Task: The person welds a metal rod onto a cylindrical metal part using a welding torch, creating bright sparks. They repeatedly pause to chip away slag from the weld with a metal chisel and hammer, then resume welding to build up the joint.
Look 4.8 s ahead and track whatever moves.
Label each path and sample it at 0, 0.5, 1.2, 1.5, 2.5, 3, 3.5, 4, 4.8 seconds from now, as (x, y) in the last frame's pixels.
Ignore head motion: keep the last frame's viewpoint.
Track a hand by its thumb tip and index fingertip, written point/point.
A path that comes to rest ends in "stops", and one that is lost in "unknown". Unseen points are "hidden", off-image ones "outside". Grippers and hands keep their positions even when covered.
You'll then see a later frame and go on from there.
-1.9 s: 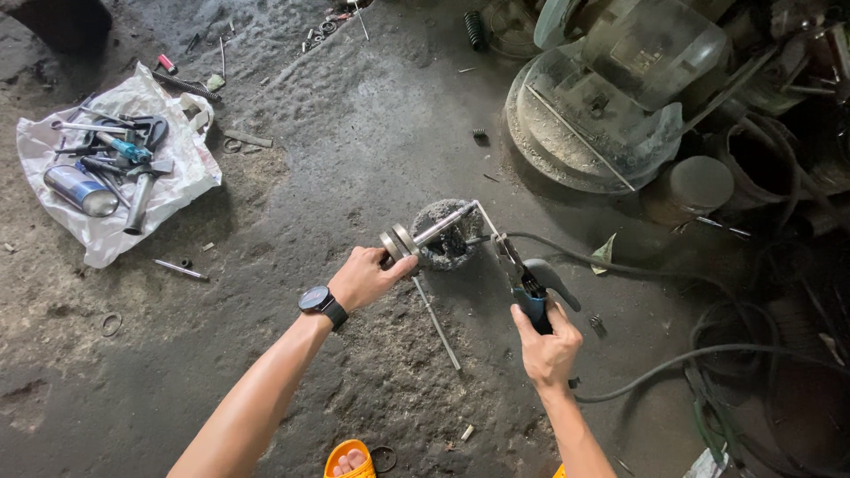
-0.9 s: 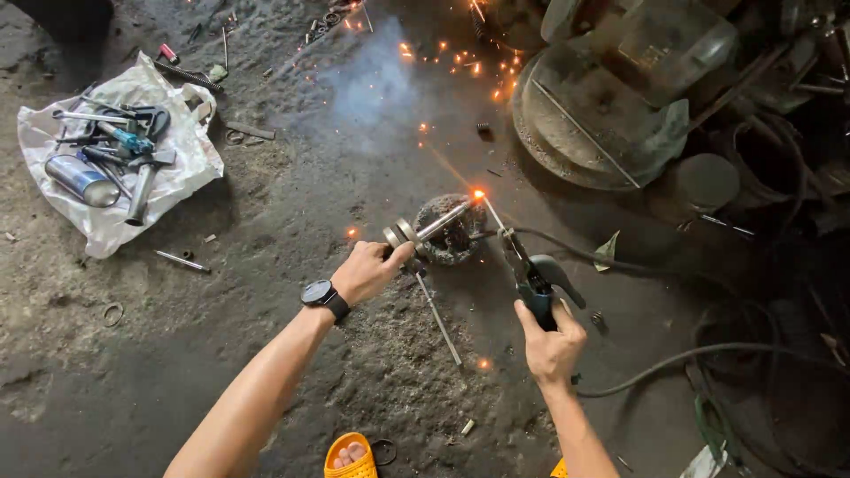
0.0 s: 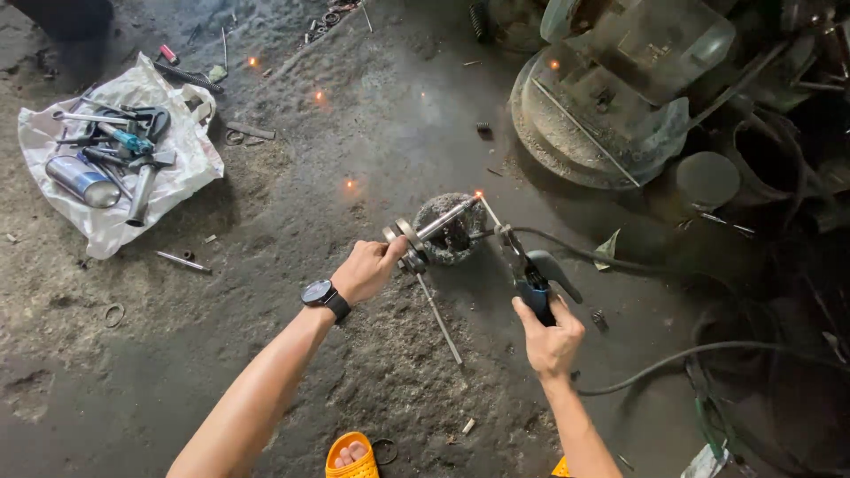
steel crankshaft: (414, 238) (418, 237) (417, 237) (415, 237) (407, 266) (365, 350) (347, 328) (333, 320) (351, 330)
blue-handled electrode holder: (531, 284) (548, 276) (548, 276) (542, 352) (599, 344) (597, 346) (597, 346) (597, 346) (604, 342)
short welding electrode: (490, 212) (508, 187) (515, 227) (497, 293) (510, 308) (510, 308) (519, 314) (510, 333) (411, 319)
left hand: (403, 240)/(390, 261) (405, 239)/(398, 258) (407, 240)/(393, 261) (405, 238)/(391, 261) (406, 282)/(397, 288) (360, 356)/(365, 382) (347, 329)/(346, 360) (338, 345)/(316, 343) (408, 337)/(415, 330)
right hand: (519, 299)/(532, 290) (521, 294)/(536, 282) (537, 295)/(545, 308) (531, 366)/(544, 357) (587, 351)/(603, 357) (417, 361)/(414, 350) (531, 332)/(535, 319) (506, 359)/(509, 354) (586, 365)/(610, 361)

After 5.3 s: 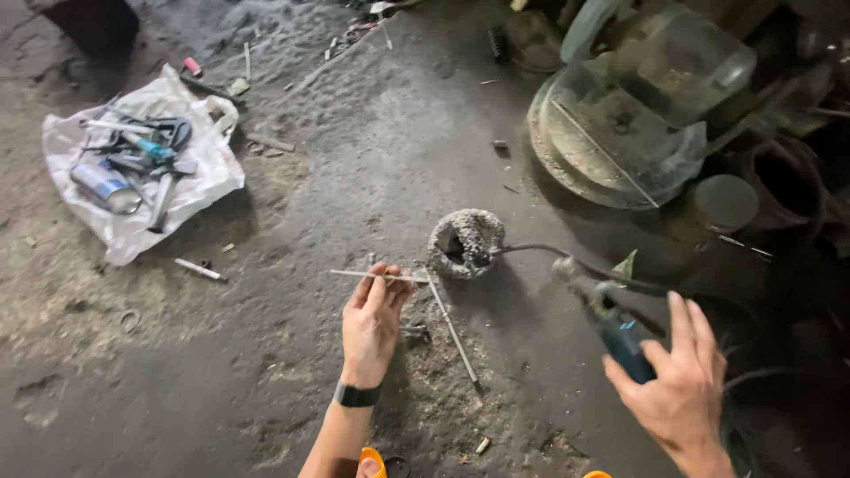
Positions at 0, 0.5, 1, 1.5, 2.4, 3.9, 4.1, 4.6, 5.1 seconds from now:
blue-handled electrode holder: (614, 329) (508, 328) (509, 334) (505, 333) (507, 328) stops
short welding electrode: (379, 275) (438, 260) (461, 258) (469, 255) (467, 262) stops
left hand: (376, 280)/(384, 267) (423, 262)/(416, 245) (438, 264)/(434, 247) (452, 270)/(448, 254) (456, 277)/(460, 267) stops
right hand: (609, 356)/(638, 337) (499, 344)/(491, 344) (497, 347)/(495, 356) (491, 347)/(497, 363) (497, 345)/(499, 358) (490, 345)/(502, 365) (490, 341)/(497, 359) (491, 344)/(495, 358) (496, 342)/(490, 343)

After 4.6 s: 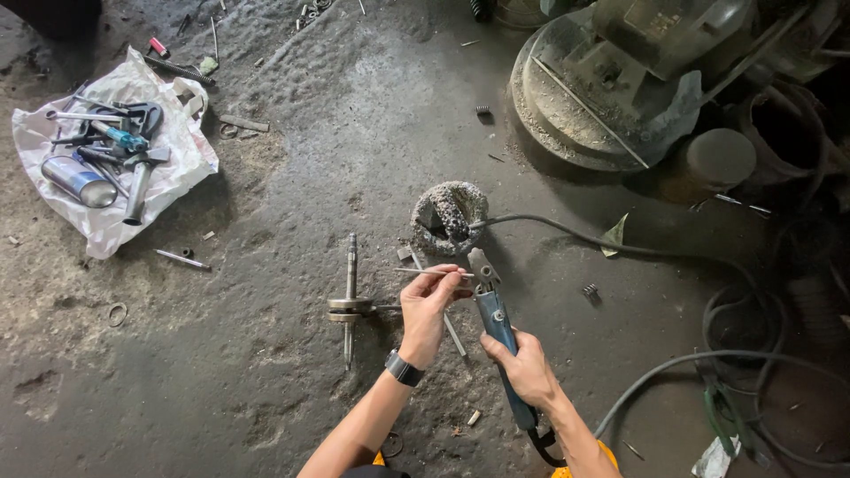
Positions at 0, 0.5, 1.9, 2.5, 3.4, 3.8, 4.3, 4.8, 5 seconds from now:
steel crankshaft: (349, 305) (349, 305) (379, 296) (413, 256) (429, 251) stops
blue-handled electrode holder: (495, 321) (500, 320) (588, 303) (587, 311) (557, 294) (556, 293) (545, 286) stops
short welding electrode: (436, 272) (438, 269) (568, 214) (548, 233) (519, 225) (519, 225) (508, 223) (518, 213) (523, 209)
left hand: (453, 277)/(454, 264) (448, 274)/(451, 261) (394, 325)/(375, 313) (425, 295)/(402, 269) (412, 245)/(398, 281) (433, 270)/(402, 279) (438, 274)/(409, 280) (437, 276)/(412, 275) (422, 279)/(409, 261)
right hand: (485, 339)/(491, 352) (490, 337)/(486, 336) (568, 316)/(588, 318) (571, 335)/(583, 333) (545, 313)/(559, 312) (545, 312)/(558, 311) (535, 304)/(546, 310) (533, 305)/(543, 286) (535, 303)/(560, 281)

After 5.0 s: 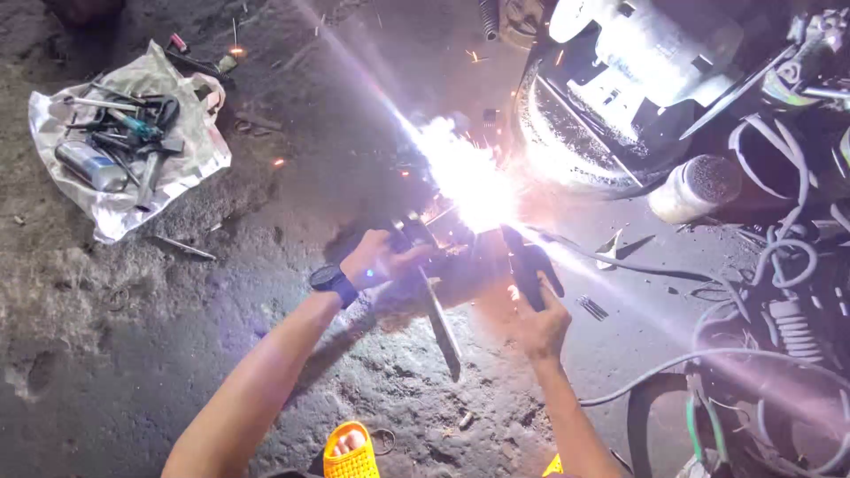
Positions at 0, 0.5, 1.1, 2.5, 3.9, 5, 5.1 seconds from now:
blue-handled electrode holder: (529, 276) (553, 267) (546, 295) (535, 360) (534, 284) stops
short welding electrode: (509, 199) (520, 186) (512, 213) (522, 287) (496, 210) stops
left hand: (412, 259)/(402, 244) (427, 260)/(418, 247) (415, 245)/(393, 272) (418, 251)/(402, 266) (421, 251)/(397, 262) (420, 251)/(407, 255) (420, 252)/(402, 261)
right hand: (516, 290)/(540, 272) (539, 283)/(564, 268) (533, 313)/(542, 315) (528, 375)/(551, 358) (524, 300)/(537, 296) stops

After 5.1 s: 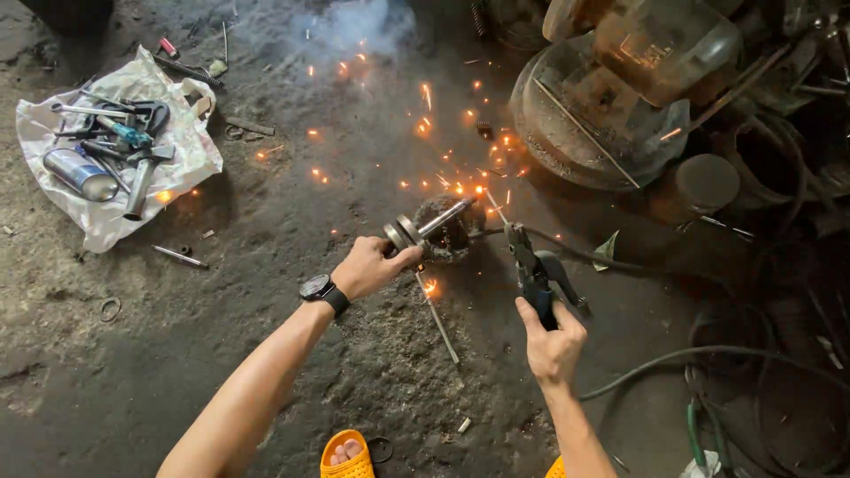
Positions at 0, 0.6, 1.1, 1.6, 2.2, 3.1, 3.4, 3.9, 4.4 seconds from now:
steel crankshaft: (413, 236) (415, 237) (413, 242) (415, 240) (398, 244) (387, 303) (384, 296) stops
blue-handled electrode holder: (533, 283) (531, 284) (531, 286) (548, 350) (525, 372) (503, 324) (495, 308) stops
short welding electrode: (497, 208) (493, 210) (508, 243) (521, 273) (507, 304) (517, 278) stops
slim metal chipping hammer: (436, 315) (436, 315) (436, 315) (436, 315) (436, 315) (442, 276) (399, 246) (384, 241) (378, 240)
left hand: (416, 252)/(398, 262) (408, 241)/(386, 266) (405, 247)/(400, 265) (410, 244)/(395, 266) (406, 270)/(386, 271) (362, 304)/(397, 316) stops
right hand: (520, 301)/(534, 300) (520, 300)/(535, 298) (518, 300)/(533, 287) (540, 371)/(564, 354) (537, 393)/(552, 374) (447, 279)/(448, 270) (408, 256)/(404, 245) (394, 255)/(392, 245) (391, 255)/(388, 246)

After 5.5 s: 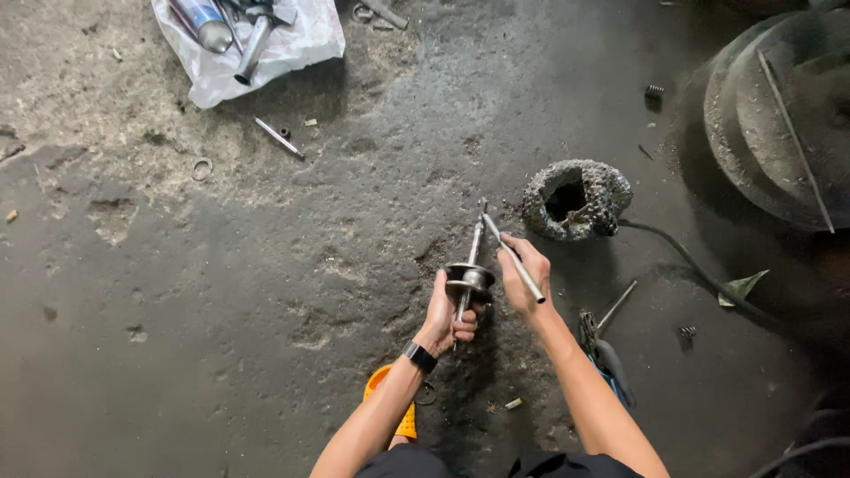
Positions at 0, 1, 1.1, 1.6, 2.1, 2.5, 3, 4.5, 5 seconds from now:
left hand: (438, 269)/(474, 306) (458, 276)/(479, 309) (456, 275)/(479, 307) (471, 278)/(474, 309) (439, 284)/(478, 301) (468, 278)/(472, 307) (435, 279)/(477, 300) (433, 280)/(477, 298) (425, 284)/(465, 297)

